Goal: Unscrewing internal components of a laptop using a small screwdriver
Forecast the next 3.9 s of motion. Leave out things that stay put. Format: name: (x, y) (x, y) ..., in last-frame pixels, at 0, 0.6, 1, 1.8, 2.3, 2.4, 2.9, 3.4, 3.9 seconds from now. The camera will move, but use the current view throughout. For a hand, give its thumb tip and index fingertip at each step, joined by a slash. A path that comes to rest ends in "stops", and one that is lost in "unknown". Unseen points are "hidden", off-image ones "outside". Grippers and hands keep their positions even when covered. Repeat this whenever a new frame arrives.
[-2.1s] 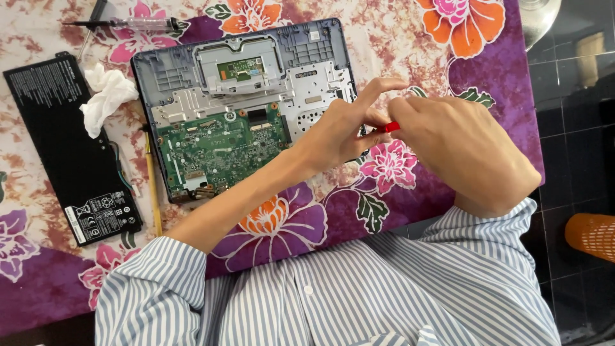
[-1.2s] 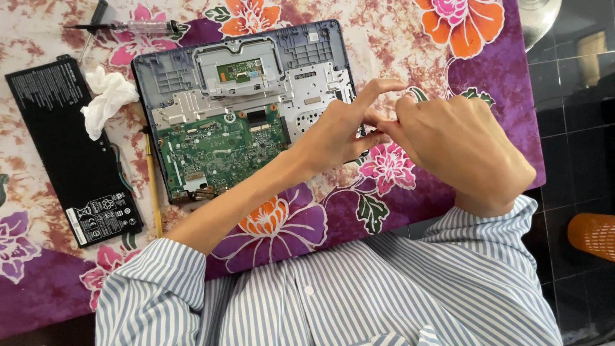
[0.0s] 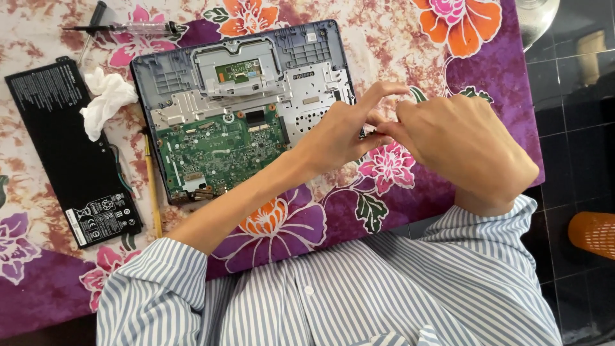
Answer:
left hand: (388, 142)/(404, 95) (390, 139)/(401, 87) (389, 141)/(401, 89) (386, 140)/(398, 91) (389, 141)/(381, 122) (383, 137)/(387, 117) (385, 136)/(391, 126) (387, 139)/(396, 128) (392, 144)/(394, 136)
right hand: (378, 131)/(422, 127) (414, 127)/(409, 124) (425, 124)/(411, 128) (419, 117)/(412, 124) (380, 131)/(417, 125) (377, 134)/(410, 120) (378, 137)/(399, 117) (418, 126)/(403, 132) (400, 130)/(412, 133)

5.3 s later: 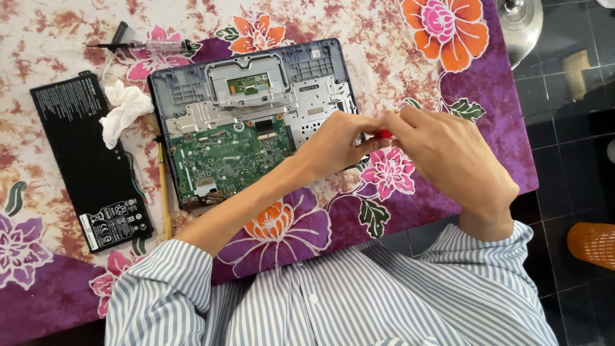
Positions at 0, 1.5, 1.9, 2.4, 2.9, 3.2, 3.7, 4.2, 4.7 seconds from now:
small red-handled screwdriver: (384, 134) (346, 137) (344, 139) (341, 145) (344, 140) (347, 139) (345, 143) (340, 145) (336, 141)
left hand: (390, 146)/(397, 135) (303, 138)/(307, 129) (307, 143)/(310, 137) (303, 149)/(307, 141) (300, 137)/(309, 134) (305, 135)/(313, 130) (306, 136)/(313, 139) (302, 145)/(307, 143) (298, 126)/(301, 126)
right hand: (412, 133)/(396, 132) (375, 140)/(383, 135) (373, 146)/(385, 135) (368, 152)/(381, 140) (365, 152)/(381, 138) (370, 151)/(384, 137) (371, 149)/(380, 139) (365, 151)/(371, 138) (356, 146)/(356, 143)

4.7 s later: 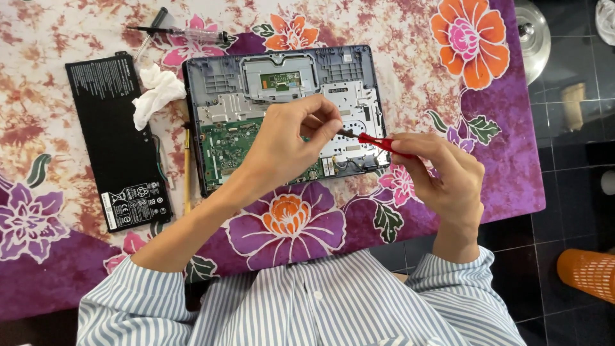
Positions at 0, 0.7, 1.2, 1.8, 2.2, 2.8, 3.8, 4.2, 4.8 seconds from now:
small red-handled screwdriver: (373, 141) (377, 149) (366, 151) (370, 150) (375, 147) (380, 151) (409, 157) (405, 158) (401, 157)
left hand: (337, 124)/(339, 125) (319, 137)/(327, 126) (303, 135)/(310, 126) (315, 137)/(314, 129) (319, 136)/(315, 126) (326, 138)/(327, 127) (363, 156)/(375, 154) (360, 161)/(372, 158) (355, 161)/(375, 156)
right hand: (392, 148)/(393, 145) (395, 160)/(410, 150) (388, 164)/(401, 155) (391, 164)/(405, 156) (400, 158)/(412, 152) (401, 166)/(413, 159) (409, 158)/(412, 150) (405, 157)/(405, 151) (402, 159)/(402, 151)

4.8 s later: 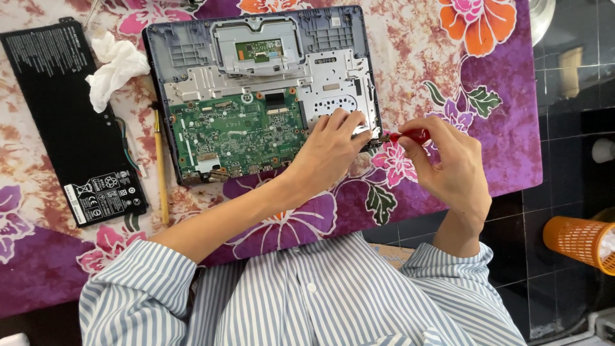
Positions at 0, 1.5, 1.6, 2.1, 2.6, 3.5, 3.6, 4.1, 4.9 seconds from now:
small red-handled screwdriver: (398, 136) (400, 138) (400, 138) (403, 138) (403, 136) (409, 132) (411, 128) (405, 135) (399, 135)
left hand: (347, 140)/(369, 134) (352, 140)/(370, 133) (354, 139)/(370, 133) (370, 136)/(371, 138) (368, 136)/(370, 138) (400, 145)/(407, 127) (401, 136)/(409, 126) (404, 147)/(419, 115) (405, 149)/(405, 140)
right hand: (399, 138)/(399, 130) (400, 137)/(402, 130) (401, 137)/(403, 130) (403, 136)/(408, 129) (403, 134)/(406, 128) (393, 123)/(410, 135) (398, 121)/(414, 135) (413, 136)/(412, 124) (405, 139)/(412, 131)

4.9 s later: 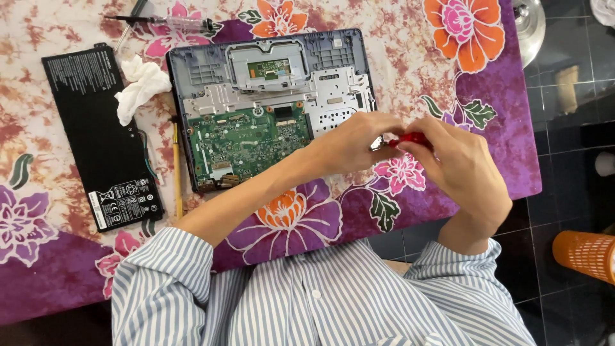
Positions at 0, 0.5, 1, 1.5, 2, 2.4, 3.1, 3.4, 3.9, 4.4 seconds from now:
small red-handled screwdriver: (400, 141) (407, 145) (406, 140) (410, 142) (406, 140) (404, 138) (408, 138) (410, 141) (413, 138) (403, 139)
left hand: (406, 154)/(405, 146) (406, 153)/(426, 116) (408, 152)/(425, 98) (409, 154)/(428, 108) (407, 152)/(426, 105) (405, 153)/(418, 109) stops
right hand: (405, 145)/(412, 137) (397, 152)/(397, 136) (397, 144)/(417, 143) (400, 139)/(425, 150) (399, 144)/(417, 137) (401, 145)/(408, 132) (397, 135)/(424, 149) (401, 143)/(424, 147) (402, 136)/(422, 144) (411, 149)/(402, 126)

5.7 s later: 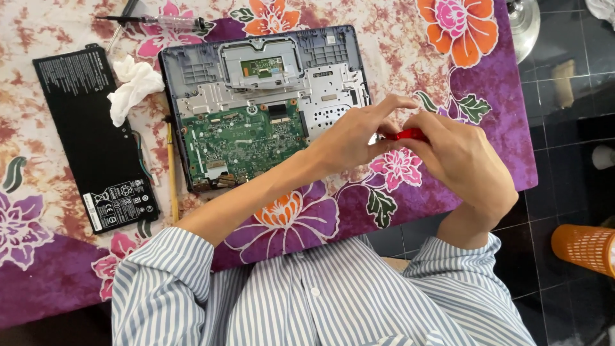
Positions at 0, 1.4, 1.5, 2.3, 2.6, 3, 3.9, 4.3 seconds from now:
right hand: (404, 140)/(412, 133) (402, 134)/(415, 130) (403, 140)/(403, 116) (407, 142)/(402, 122) (401, 142)/(409, 128) stops

